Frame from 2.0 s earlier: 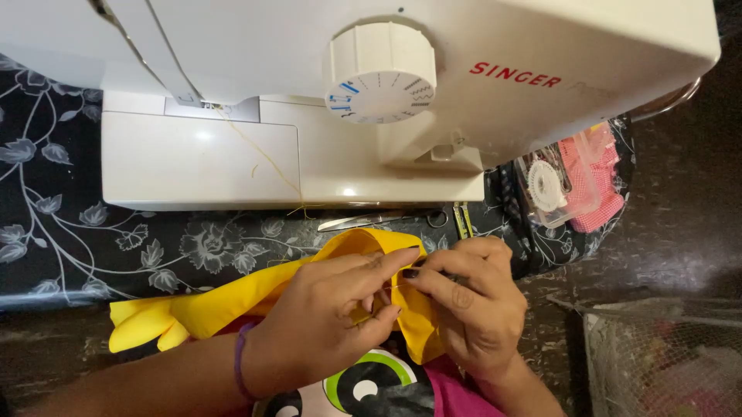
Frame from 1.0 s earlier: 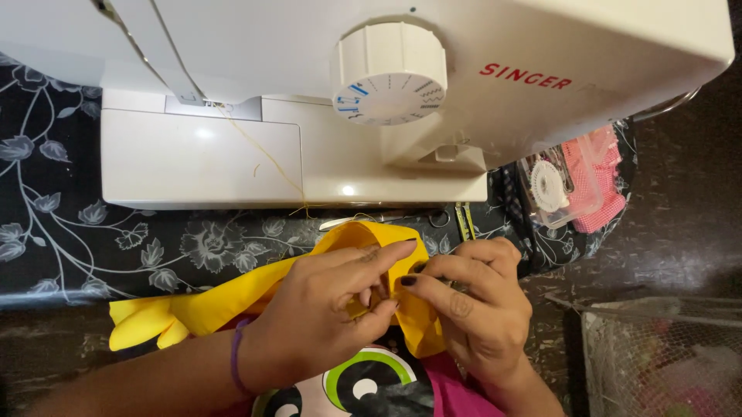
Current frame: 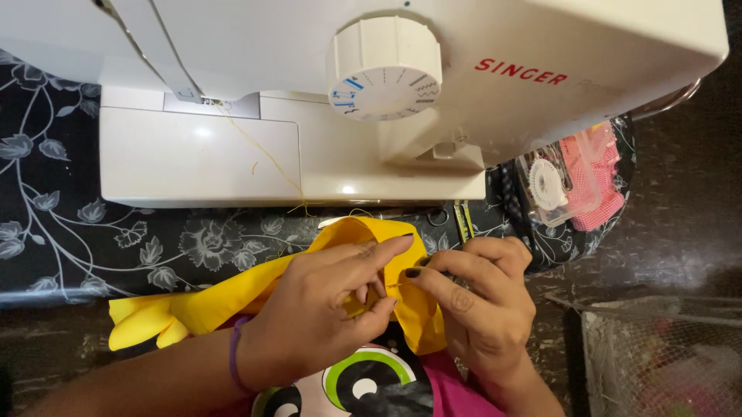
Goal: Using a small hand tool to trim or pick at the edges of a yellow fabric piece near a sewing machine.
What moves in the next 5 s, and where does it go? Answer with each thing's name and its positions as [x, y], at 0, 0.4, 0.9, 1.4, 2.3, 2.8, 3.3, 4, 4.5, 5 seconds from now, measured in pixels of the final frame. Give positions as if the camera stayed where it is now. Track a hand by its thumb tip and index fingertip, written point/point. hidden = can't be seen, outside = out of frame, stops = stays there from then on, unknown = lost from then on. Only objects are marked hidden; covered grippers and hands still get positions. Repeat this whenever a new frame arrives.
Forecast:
yellow fabric piece: [343, 235] [343, 234] [339, 231] [333, 228] stops
blue-handled seam ripper: [422, 266] [422, 264] [414, 264] [414, 263] [423, 270] [401, 253] [405, 244] [414, 242] [410, 245] [413, 251]
left hand: [390, 294]/[413, 238] [390, 293]/[411, 238] [387, 291]/[410, 234] [380, 287]/[403, 228] [380, 289]/[400, 223] [377, 289]/[399, 224] [378, 289]/[399, 225] [376, 299]/[397, 225] stops
right hand: [436, 281]/[412, 274] [436, 279]/[412, 273] [428, 281]/[404, 273] [428, 273]/[404, 267] [431, 284]/[419, 272] [410, 264]/[393, 259] [412, 254]/[399, 252] [421, 251]/[405, 252] [420, 255]/[403, 254] [423, 265]/[406, 258]

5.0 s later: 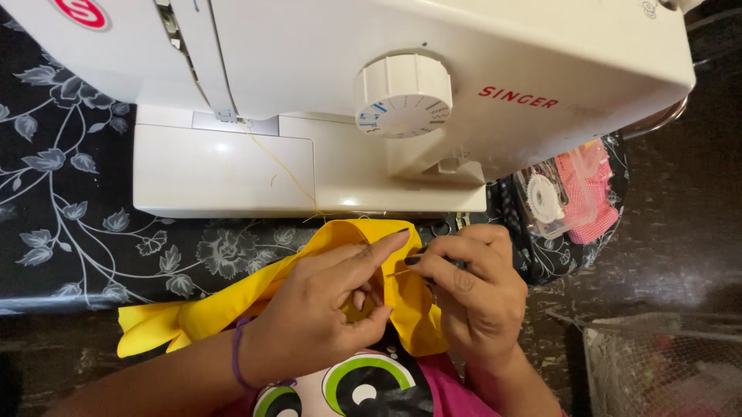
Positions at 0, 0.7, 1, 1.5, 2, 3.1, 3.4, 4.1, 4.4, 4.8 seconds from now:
blue-handled seam ripper: [420, 257] [417, 253] [418, 255] [404, 325] [419, 257] stops
left hand: [383, 302]/[409, 236] [384, 305]/[412, 235] [385, 307]/[412, 237] [385, 304]/[408, 232] [382, 313]/[412, 239] stops
right hand: [429, 270]/[413, 265] [426, 261]/[408, 259] [428, 263]/[411, 265] [428, 316]/[402, 324] [430, 269]/[412, 266] [422, 268]/[409, 264] [425, 269]/[408, 267] [421, 273]/[403, 267] [424, 274]/[410, 268] [426, 275]/[406, 269]

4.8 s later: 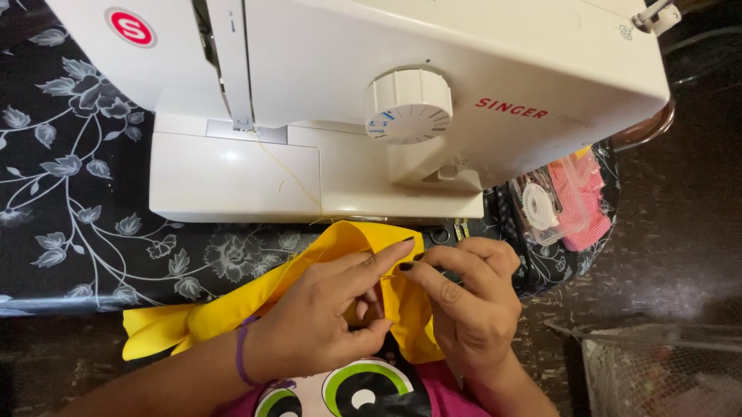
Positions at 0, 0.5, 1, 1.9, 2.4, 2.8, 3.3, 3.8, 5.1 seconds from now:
yellow fabric piece: [336, 242] [337, 245] [337, 249] [329, 243] [356, 294] [358, 300] [341, 297] [348, 291] [324, 304]
blue-handled seam ripper: [415, 262] [416, 264] [419, 281] [452, 288] [437, 275] [449, 278] [420, 288] [415, 253] [434, 300]
left hand: [385, 320]/[414, 245] [384, 323]/[414, 247] [384, 325]/[416, 252] [383, 319]/[404, 238] [363, 266]/[360, 258] [353, 268]/[328, 273] [363, 250]/[370, 241] [354, 255]/[362, 250] [338, 270]/[344, 247]
right hand: [427, 275]/[407, 271] [432, 274]/[410, 272] [434, 299]/[408, 290] [419, 313]/[430, 271] [414, 271]/[398, 273] [414, 271]/[401, 275] [373, 263]/[381, 242] [417, 217]/[399, 210] [409, 257]/[384, 259]

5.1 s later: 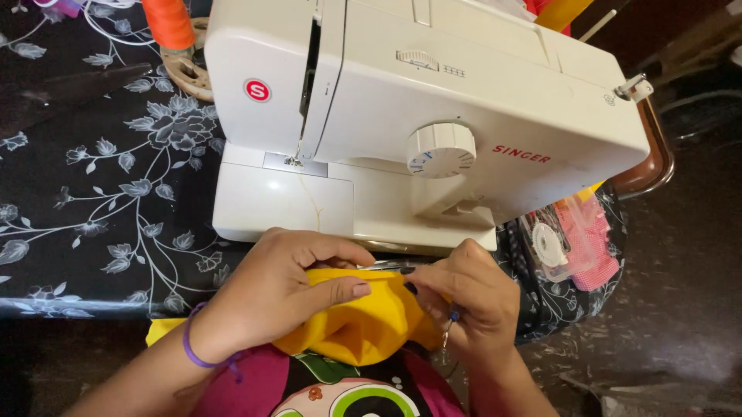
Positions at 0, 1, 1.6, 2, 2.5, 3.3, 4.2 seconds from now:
yellow fabric piece: [354, 317] [351, 330] [357, 337] [364, 350] [340, 334] [321, 336] [318, 316]
blue-handled seam ripper: [452, 317] [422, 334] [444, 310] [468, 330] [458, 319] [435, 314] [447, 292]
left hand: [367, 286]/[372, 268] [375, 302]/[377, 288] [361, 293]/[353, 310] [369, 321]/[362, 335] [353, 305]/[347, 303] [302, 290]/[298, 299] [276, 260]/[275, 274]
right hand: [430, 279]/[408, 278] [400, 287]/[382, 288] [408, 302]/[404, 324] [436, 325]/[440, 347] [432, 296]/[408, 267] [405, 296]/[397, 309] [414, 284]/[405, 299]

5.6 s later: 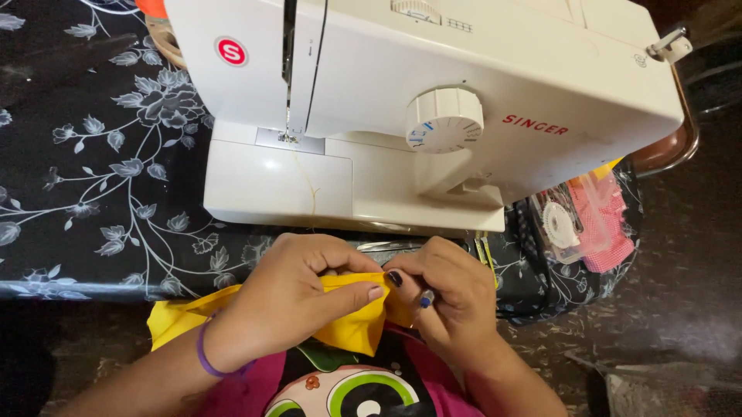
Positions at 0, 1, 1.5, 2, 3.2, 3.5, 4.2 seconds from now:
yellow fabric piece: [348, 324] [351, 319] [358, 323] [359, 326] [361, 322] stops
blue-handled seam ripper: [425, 300] [505, 248] [420, 287] [416, 284] [422, 287] [418, 286] [415, 283]
left hand: [379, 287]/[384, 280] [375, 286]/[378, 293] [381, 284]/[384, 289] [383, 289]/[386, 296] [383, 288]/[388, 291] stops
right hand: [398, 273]/[386, 274] [484, 238]/[469, 235] [435, 293]/[412, 283] [426, 292]/[414, 273] [435, 294]/[416, 284] [430, 293]/[413, 283] [425, 291]/[410, 281]

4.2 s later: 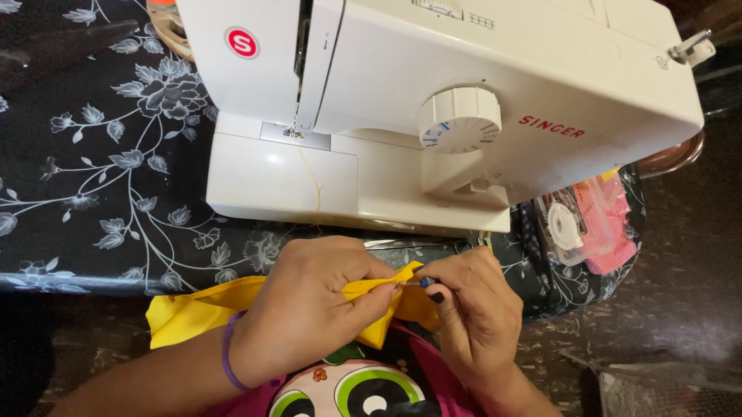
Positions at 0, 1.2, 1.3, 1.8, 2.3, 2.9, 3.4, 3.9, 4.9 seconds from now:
yellow fabric piece: [371, 324] [258, 297] [258, 297] [260, 296] [375, 303] [353, 309] stops
blue-handled seam ripper: [423, 283] [412, 320] [411, 322] [436, 331] [417, 380] [420, 266] [442, 272] [439, 272] [412, 287]
left hand: [392, 285]/[397, 289] [394, 281]/[385, 298] [396, 280]/[378, 300] [398, 287]/[398, 277] [386, 256]/[370, 272] [374, 273]/[382, 267] [365, 280]/[372, 272] [378, 279]/[390, 271] [385, 270]/[395, 266]
right hand: [434, 291]/[417, 280] [405, 289]/[409, 283] [404, 292]/[409, 285] [411, 296]/[401, 301] [384, 347]/[370, 342] [405, 272]/[392, 266] [422, 273]/[413, 281] [422, 271]/[412, 278] [420, 294]/[408, 292]

